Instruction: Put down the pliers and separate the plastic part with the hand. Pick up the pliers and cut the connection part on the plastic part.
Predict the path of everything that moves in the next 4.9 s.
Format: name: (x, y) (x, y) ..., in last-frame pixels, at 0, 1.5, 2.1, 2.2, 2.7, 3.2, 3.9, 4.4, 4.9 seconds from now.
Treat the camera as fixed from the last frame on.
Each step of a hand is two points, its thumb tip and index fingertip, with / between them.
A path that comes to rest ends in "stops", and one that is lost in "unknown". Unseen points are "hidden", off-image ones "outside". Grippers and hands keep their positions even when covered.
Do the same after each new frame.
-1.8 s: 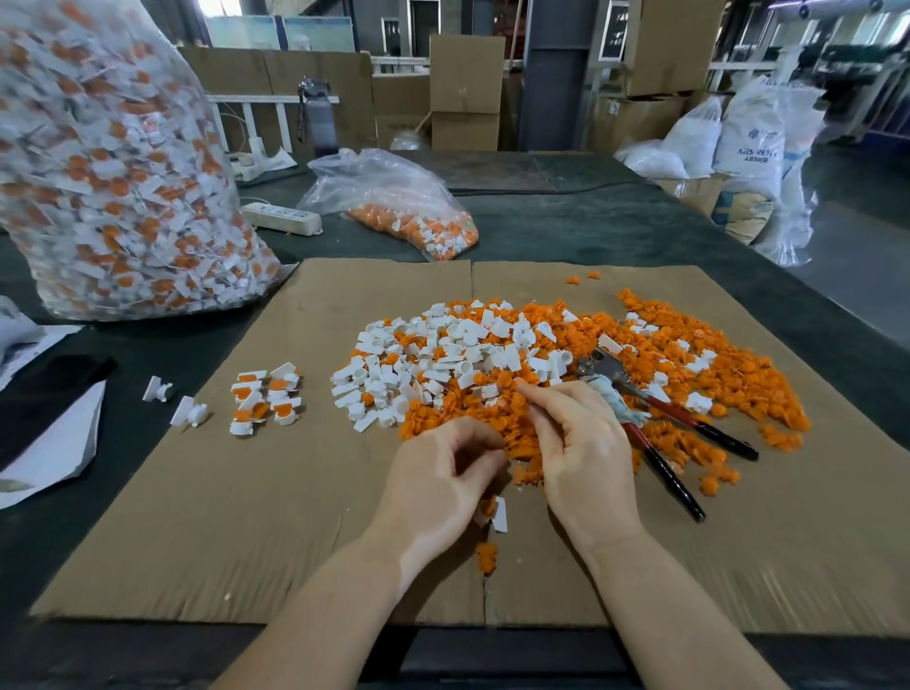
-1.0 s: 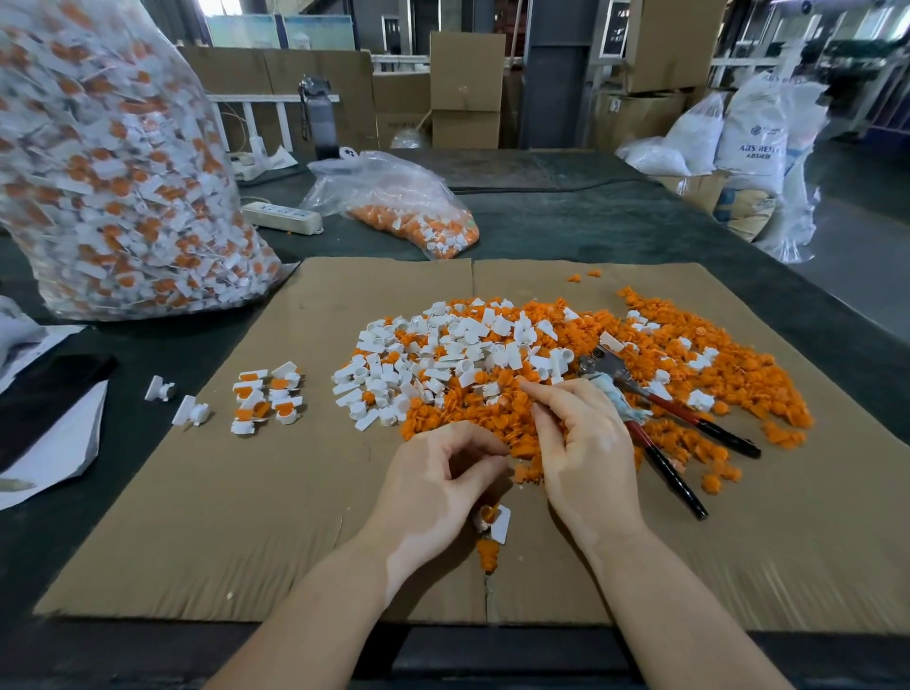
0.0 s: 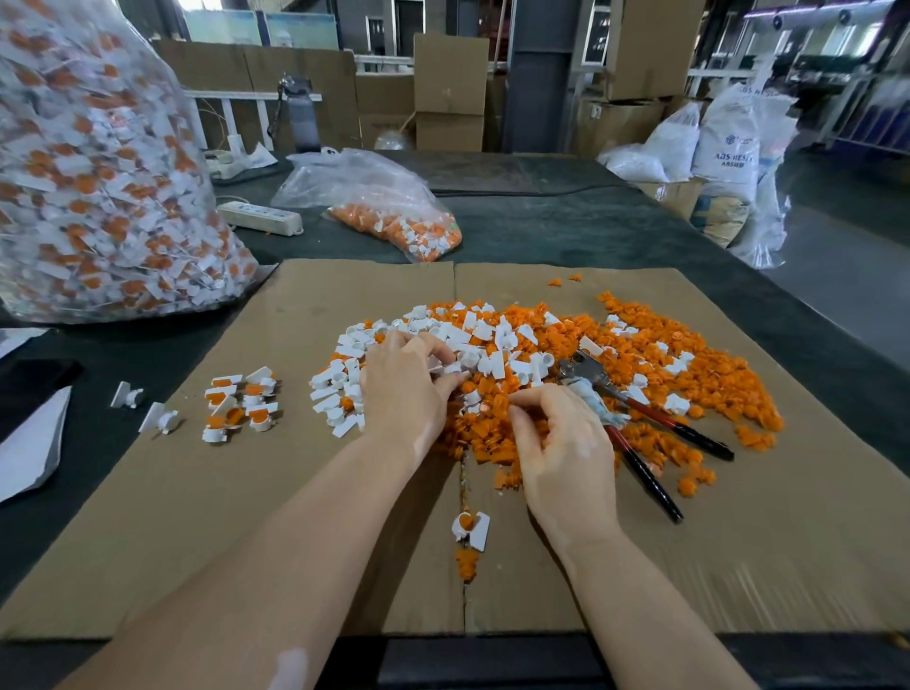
pliers with red and black handles: (621, 415) (621, 415) (621, 415) (621, 415) (621, 415) (621, 415) (621, 415) (622, 416) (556, 404)
white and orange plastic part: (452, 368) (457, 415) (456, 417) (457, 417) (471, 422) (457, 424) (458, 421) (468, 394) (461, 373)
left hand: (462, 363)/(450, 351) (467, 412)/(466, 405) (464, 416)/(468, 413) (465, 416)/(470, 414) (474, 420)/(479, 425) (456, 412)/(468, 409) (464, 412)/(469, 411) (470, 386)/(470, 386) (464, 366)/(467, 369)
right hand: (512, 408)/(508, 402) (491, 414)/(498, 423) (484, 424)/(496, 442) (486, 427)/(497, 444) (487, 431)/(499, 451) (477, 432)/(470, 404) (476, 431)/(467, 406) (601, 424)/(641, 397) (534, 399)/(550, 418)

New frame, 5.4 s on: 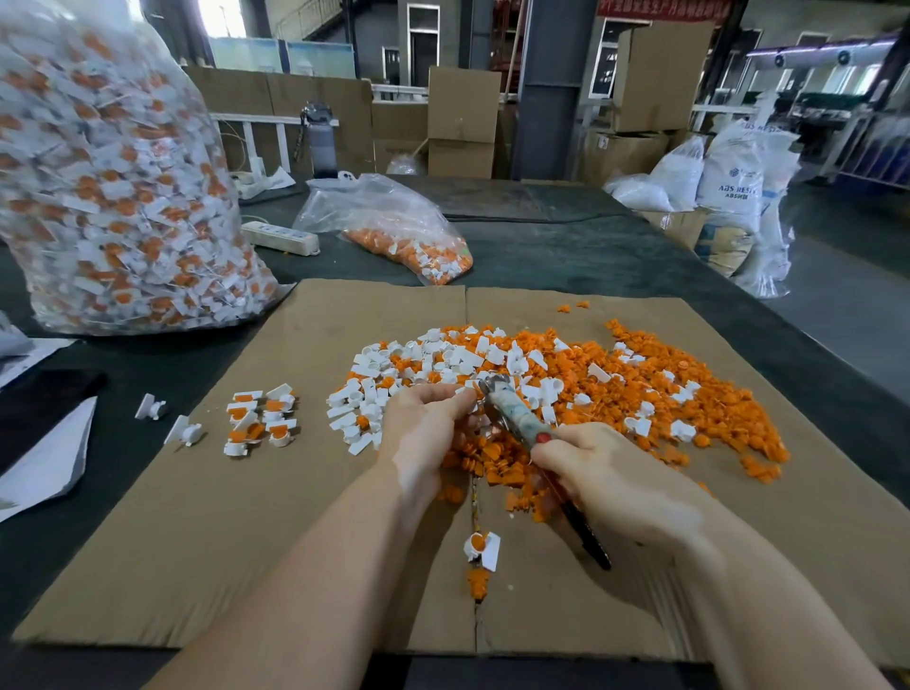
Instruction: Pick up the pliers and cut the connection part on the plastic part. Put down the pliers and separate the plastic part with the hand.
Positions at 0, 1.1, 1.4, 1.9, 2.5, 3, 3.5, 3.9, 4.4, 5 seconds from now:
pliers with red and black handles: (547, 448) (613, 432) stops
white and orange plastic part: (475, 390) (458, 414) (468, 421) (397, 414) (334, 424) (297, 423) stops
white and orange plastic part: hidden hidden hidden hidden hidden hidden hidden (478, 389) (474, 418) (480, 425)
left hand: (472, 391)/(475, 392) (451, 416)/(461, 399) (465, 421)/(469, 412) (385, 404)/(393, 401) (360, 404)/(361, 411) (453, 429)/(460, 424) (474, 386)/(480, 383) (482, 381)/(477, 377) (475, 415)/(477, 411) (477, 431)/(484, 434)
right hand: (525, 438)/(527, 474) (571, 427)/(613, 419) (537, 426)/(539, 387) (484, 446)/(482, 427) (512, 455)/(503, 449) (474, 457)/(468, 430) (512, 422)/(507, 411) (513, 422)/(512, 410) (500, 428)/(502, 432) (494, 440)/(510, 462)

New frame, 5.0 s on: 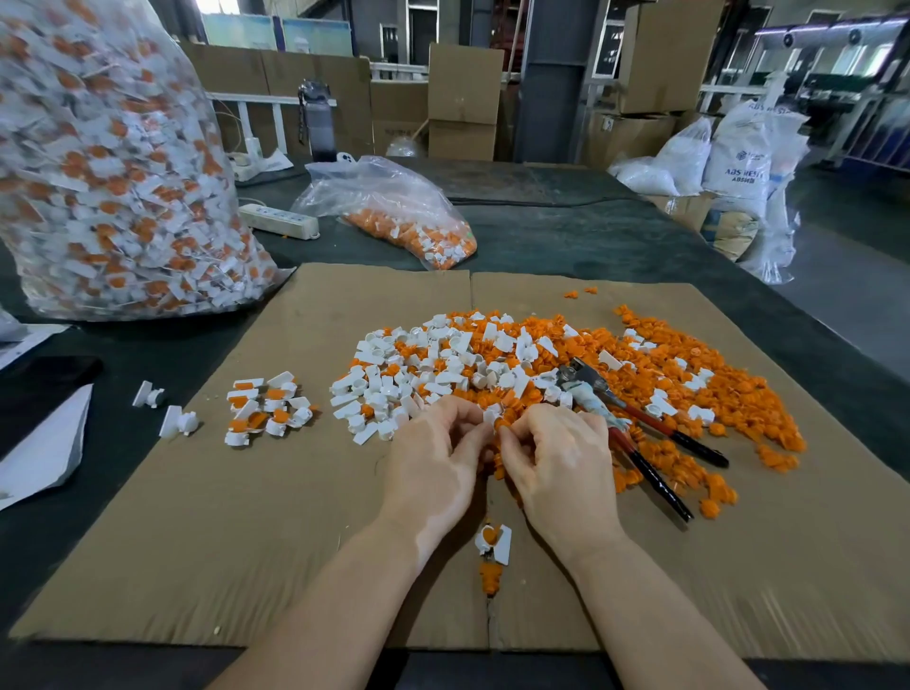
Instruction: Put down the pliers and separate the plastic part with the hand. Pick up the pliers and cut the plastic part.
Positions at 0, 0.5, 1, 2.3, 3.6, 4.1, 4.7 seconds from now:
pliers with red and black handles: (624, 424) (624, 424) (624, 424) (625, 424) (549, 435) (620, 420) (619, 421)
white and orange plastic part: (491, 414) (494, 415) (484, 419) (490, 399) (467, 376) (464, 399) (485, 419)
left hand: (487, 421)/(494, 424) (487, 417)/(494, 419) (475, 414)/(486, 395) (489, 392)/(490, 382) (463, 377)/(462, 371) (460, 396)/(468, 376) (484, 429)/(494, 389)
right hand: (504, 430)/(522, 452) (508, 430)/(517, 448) (497, 425)/(503, 414) (608, 439)/(637, 428) (499, 425)/(534, 443) (573, 415)/(623, 405) (498, 428)/(494, 422)

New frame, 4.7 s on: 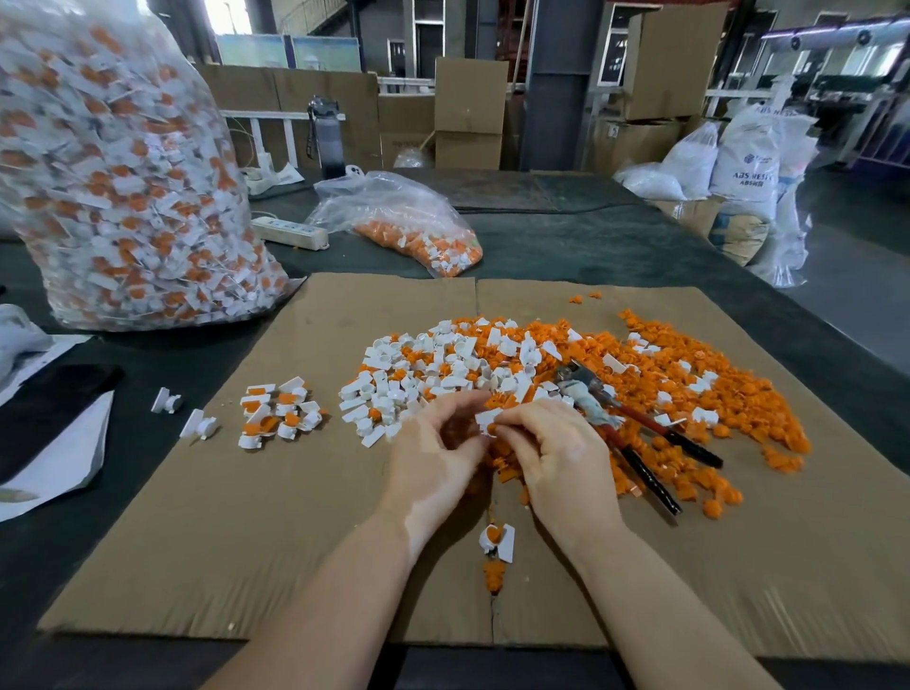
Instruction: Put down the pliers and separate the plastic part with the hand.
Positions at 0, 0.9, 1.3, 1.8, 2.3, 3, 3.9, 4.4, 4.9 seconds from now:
white and orange plastic part: (488, 420) (487, 421) (432, 409) (300, 398) (293, 386) stops
white and orange plastic part: hidden hidden hidden hidden hidden hidden (546, 408) (490, 419) (486, 426)
left hand: (488, 431)/(497, 392) (498, 432)/(499, 397) (454, 402)/(456, 385) (304, 395)/(309, 383) (481, 479)/(479, 462) (487, 412)/(502, 413) (551, 396)/(543, 385) (490, 409)/(492, 407) (485, 423)/(488, 414)
right hand: (501, 430)/(497, 424) (512, 428)/(502, 416) (511, 425)/(503, 416) (511, 428)/(503, 422) (512, 428)/(505, 421) (501, 430)/(501, 403) (579, 388)/(569, 366) (515, 413)/(512, 415) (501, 431)/(512, 447)

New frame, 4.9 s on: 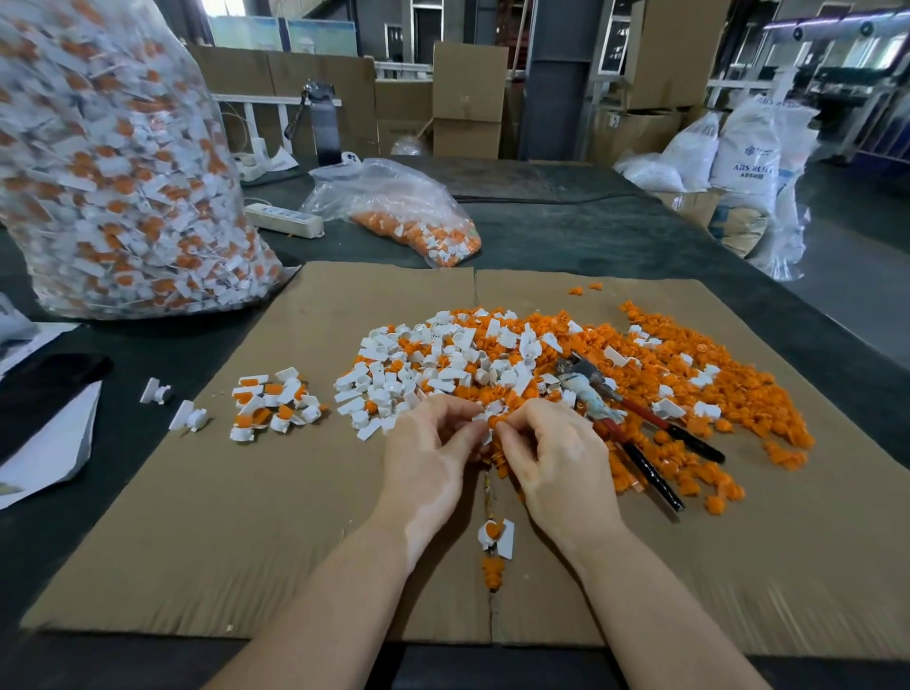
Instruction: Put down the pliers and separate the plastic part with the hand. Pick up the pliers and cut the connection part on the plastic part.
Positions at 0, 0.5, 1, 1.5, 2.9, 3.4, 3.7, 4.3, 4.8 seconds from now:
pliers with red and black handles: (621, 417) (621, 417) (621, 417) (621, 417) (620, 416) (598, 404) (552, 416) (553, 423) (576, 421)
white and orange plastic part: (485, 420) (483, 424) (485, 427) (486, 418) (487, 418) (481, 391) (471, 360) (474, 364) (458, 386)
left hand: (484, 417)/(488, 408) (474, 414)/(481, 409) (476, 415)/(488, 408) (487, 421)/(486, 411) (487, 419)/(484, 407) (480, 390)/(475, 382) (470, 364)/(465, 359) (467, 367)/(464, 363) (457, 384)/(455, 375)
right hand: (500, 425)/(512, 442) (488, 432)/(497, 435) (494, 429)/(485, 403) (535, 389)/(515, 380) (607, 411)/(632, 405) (575, 395)/(597, 394) (526, 421)/(544, 454) (524, 420)/(538, 445) (536, 418)/(566, 415)

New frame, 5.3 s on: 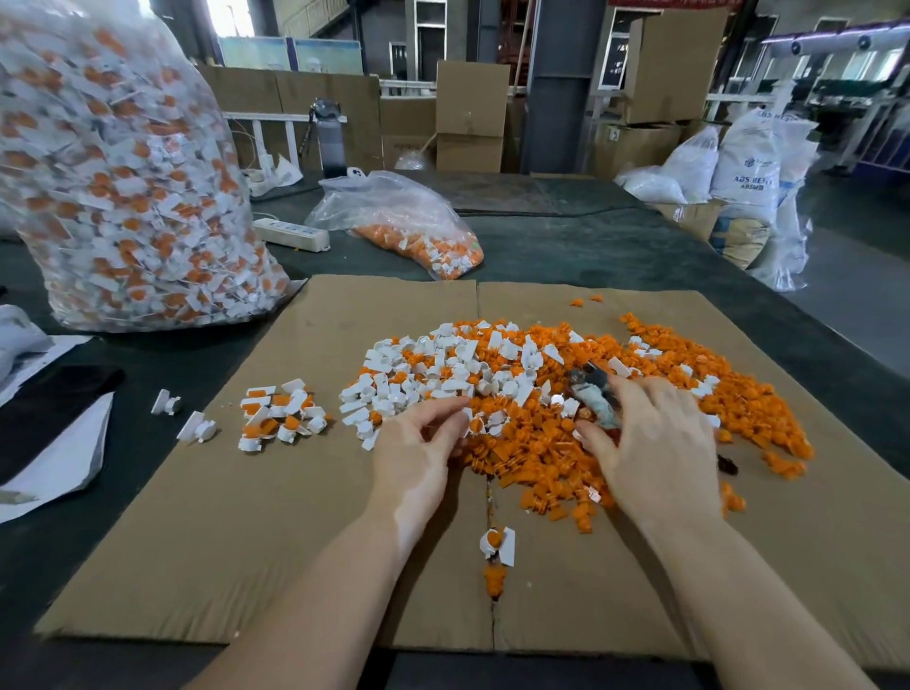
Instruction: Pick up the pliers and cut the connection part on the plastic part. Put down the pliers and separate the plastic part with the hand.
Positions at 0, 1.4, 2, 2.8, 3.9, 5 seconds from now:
white and orange plastic part: (466, 413) (486, 429) (305, 397) (301, 388) stops
left hand: (462, 410)/(473, 396) (496, 447)/(496, 412) (306, 402)/(300, 387) (579, 494)/(569, 475) (510, 413)/(520, 413) (527, 373)/(524, 357)
right hand: (575, 419)/(610, 379) (544, 413)/(530, 400) (549, 413)/(537, 402) (602, 398)/(577, 389) (532, 421)/(527, 405) (542, 409)/(542, 385)

